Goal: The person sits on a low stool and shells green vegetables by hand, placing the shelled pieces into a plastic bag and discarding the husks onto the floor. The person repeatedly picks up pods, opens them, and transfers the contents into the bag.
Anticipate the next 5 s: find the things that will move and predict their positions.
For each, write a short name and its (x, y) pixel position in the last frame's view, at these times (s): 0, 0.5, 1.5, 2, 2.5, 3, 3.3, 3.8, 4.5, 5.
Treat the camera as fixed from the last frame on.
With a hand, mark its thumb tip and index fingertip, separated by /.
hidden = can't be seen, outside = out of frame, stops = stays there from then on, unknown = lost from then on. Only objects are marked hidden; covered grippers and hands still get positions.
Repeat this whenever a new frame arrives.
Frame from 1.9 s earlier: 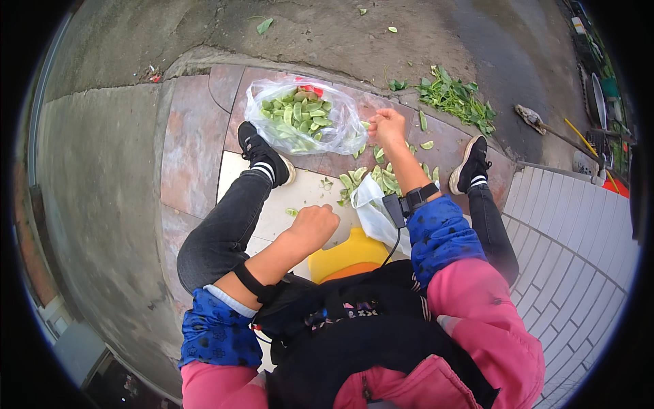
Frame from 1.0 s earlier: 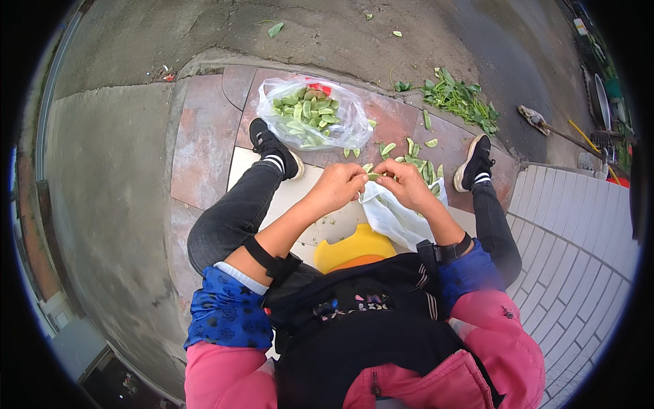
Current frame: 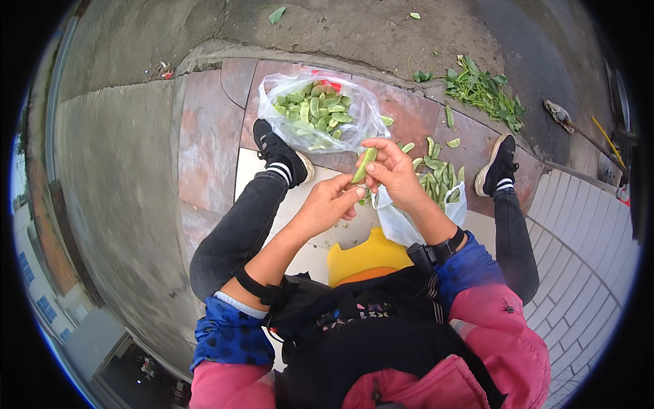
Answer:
green bean pod: (364, 165) (352, 172) hidden hidden hidden hidden hidden hidden hidden hidden
pale green bean pod: (386, 121) (386, 121) (386, 121) (389, 136) (414, 222) (436, 244) (435, 267) (422, 269) (394, 162) hidden
left hand: (358, 196)/(359, 192) (332, 179)/(341, 188) (346, 239)/(347, 234) (342, 217)/(338, 210) (392, 209)/(387, 210) (401, 213)/(395, 211) (362, 223)/(360, 214) (396, 229)/(404, 225) (347, 232)/(340, 226) (350, 225)/(346, 220)
right hand: (371, 164)/(367, 146) (361, 168)/(364, 158) (371, 183)/(375, 182) (382, 135)/(384, 129) (405, 196)/(405, 181) (422, 218)/(419, 193) (423, 226)/(415, 224) (407, 226)/(401, 208) (396, 143)/(385, 142) (370, 140)/(375, 142)

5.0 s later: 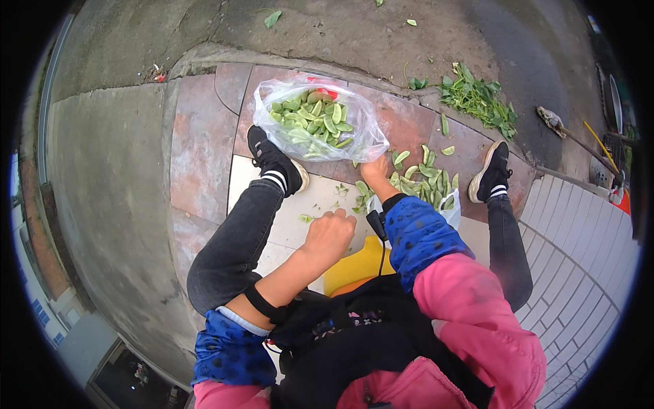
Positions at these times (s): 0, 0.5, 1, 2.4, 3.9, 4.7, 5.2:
green bean pod: (356, 163) (362, 164) (400, 237) (434, 258) (405, 320) hidden hidden
left hand: (347, 235)/(343, 229) (347, 223)/(346, 219) (379, 216)/(377, 225) (401, 227)/(409, 236) (378, 231)/(392, 227) (339, 230)/(341, 214) (356, 204)/(363, 192)
right hand: (365, 148)/(370, 149) (357, 166)/(365, 161) (399, 219)/(399, 211) (432, 213)/(424, 206) (422, 228)/(408, 216) (371, 178)/(371, 176) (378, 193)/(375, 192)

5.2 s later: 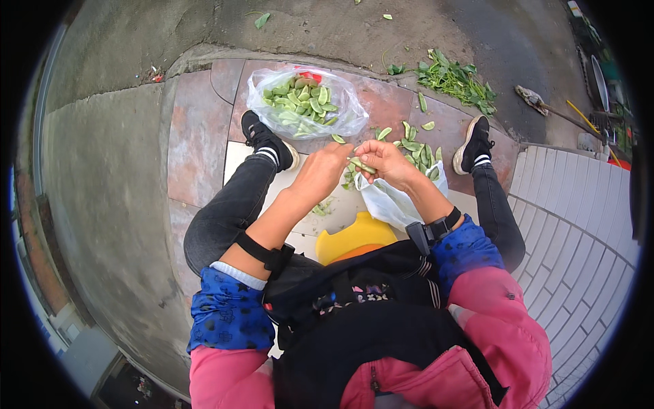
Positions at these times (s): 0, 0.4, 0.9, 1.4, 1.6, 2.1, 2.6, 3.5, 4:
flat pale green bean pod: (361, 165) (365, 174) (362, 169) (378, 150) (372, 155) (347, 148) (327, 107) hidden hidden
short green bean pod: hidden hidden hidden hidden hidden hidden hidden (356, 136) (388, 154)
left hand: (341, 163)/(347, 151) (343, 166)/(348, 165) (354, 168)/(353, 171) (362, 164)/(368, 170) (357, 163)/(363, 174) (333, 157)/(340, 163) (329, 204)/(326, 204) (350, 134)/(358, 127) (379, 155)/(382, 149)
right hand: (362, 156)/(359, 155) (396, 161)/(395, 153) (376, 173)/(372, 168) (377, 152)/(378, 145) (372, 157)/(372, 149) (346, 152)/(345, 149) (322, 110)/(324, 107) (367, 143)/(361, 129) (394, 162)/(394, 155)

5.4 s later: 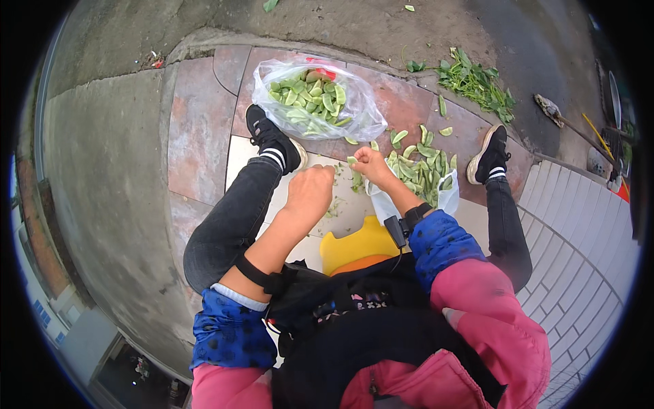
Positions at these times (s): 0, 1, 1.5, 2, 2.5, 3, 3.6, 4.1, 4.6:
long green bean pod: (354, 161) (418, 186) (431, 179) (433, 179) (420, 171) (390, 172) (368, 195) (350, 153) hidden
dark green bean pod: hidden hidden hidden hidden hidden hidden hidden (435, 168) (422, 152)
left hand: (334, 185)/(327, 181) (378, 187)/(375, 195) (381, 175)/(384, 163) (402, 191)/(406, 199) (378, 167)/(385, 171) (384, 170)/(381, 155) (374, 170)/(383, 177) (334, 141)/(331, 127) (325, 191)/(327, 185)
right hand: (353, 166)/(355, 161) (420, 186)/(424, 174) (440, 173)/(444, 154) (445, 176)/(452, 159) (422, 176)/(420, 160) (398, 175)/(399, 166) (370, 215)/(371, 212) (363, 128)/(346, 132) (430, 154)/(432, 149)

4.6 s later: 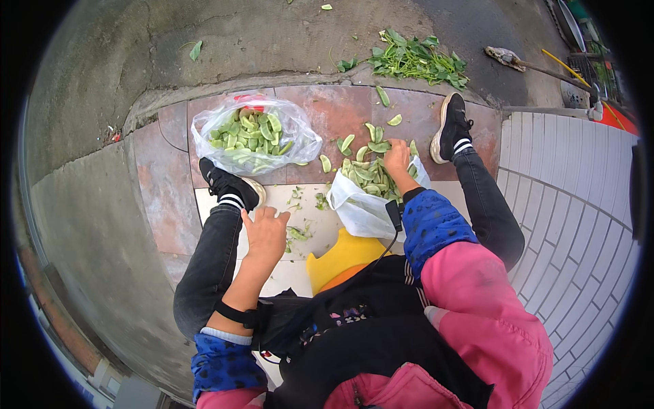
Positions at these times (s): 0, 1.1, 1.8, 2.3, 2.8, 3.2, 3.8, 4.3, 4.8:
dark green bean pod: (380, 147) (328, 157) (330, 179) (323, 190) (347, 170) (336, 178) (338, 150) (308, 198) (277, 173)
left hand: (281, 222)/(282, 215) (306, 199)/(310, 194) (304, 201)/(309, 200) (305, 203)/(311, 201) (319, 213)/(328, 206) (306, 204)/(315, 196) (307, 231)/(295, 218) (289, 210)/(293, 199) (257, 186)/(261, 179)
right hand: (387, 148)/(388, 142) (327, 161)/(327, 154) (319, 195)/(320, 178) (322, 205)/(322, 193) (346, 186)/(344, 171) (332, 197)/(331, 184) (346, 167)/(338, 152) (321, 184)/(312, 194) (324, 148)/(321, 149)

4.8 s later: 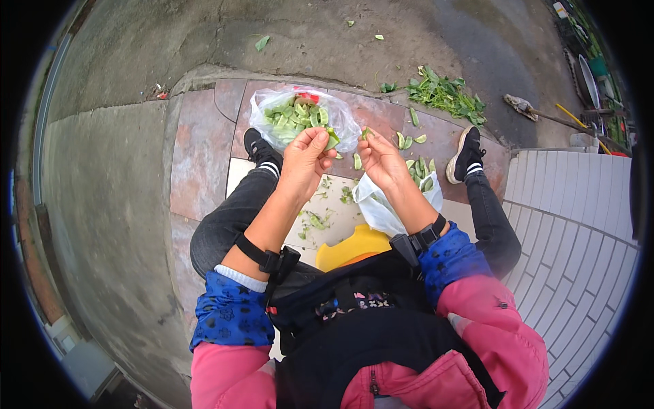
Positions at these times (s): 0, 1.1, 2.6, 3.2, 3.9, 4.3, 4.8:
dark green bean pod: (333, 139) (363, 139) (357, 146) (320, 146) hidden hidden hidden
broad dark green bean pod: hidden hidden hidden hidden (416, 186) (380, 175) (383, 177)
left hand: (323, 135)/(326, 133) (320, 131)/(327, 134) (349, 155)/(347, 158) (330, 163)/(327, 162) (325, 204)/(324, 195) (364, 174)/(364, 173) (375, 183)/(374, 180)
right hand: (373, 131)/(369, 131) (361, 145)/(361, 134) (352, 152)/(361, 144) (316, 144)/(319, 142) (416, 187)/(419, 184) (388, 176)/(382, 174) (395, 188)/(394, 186)

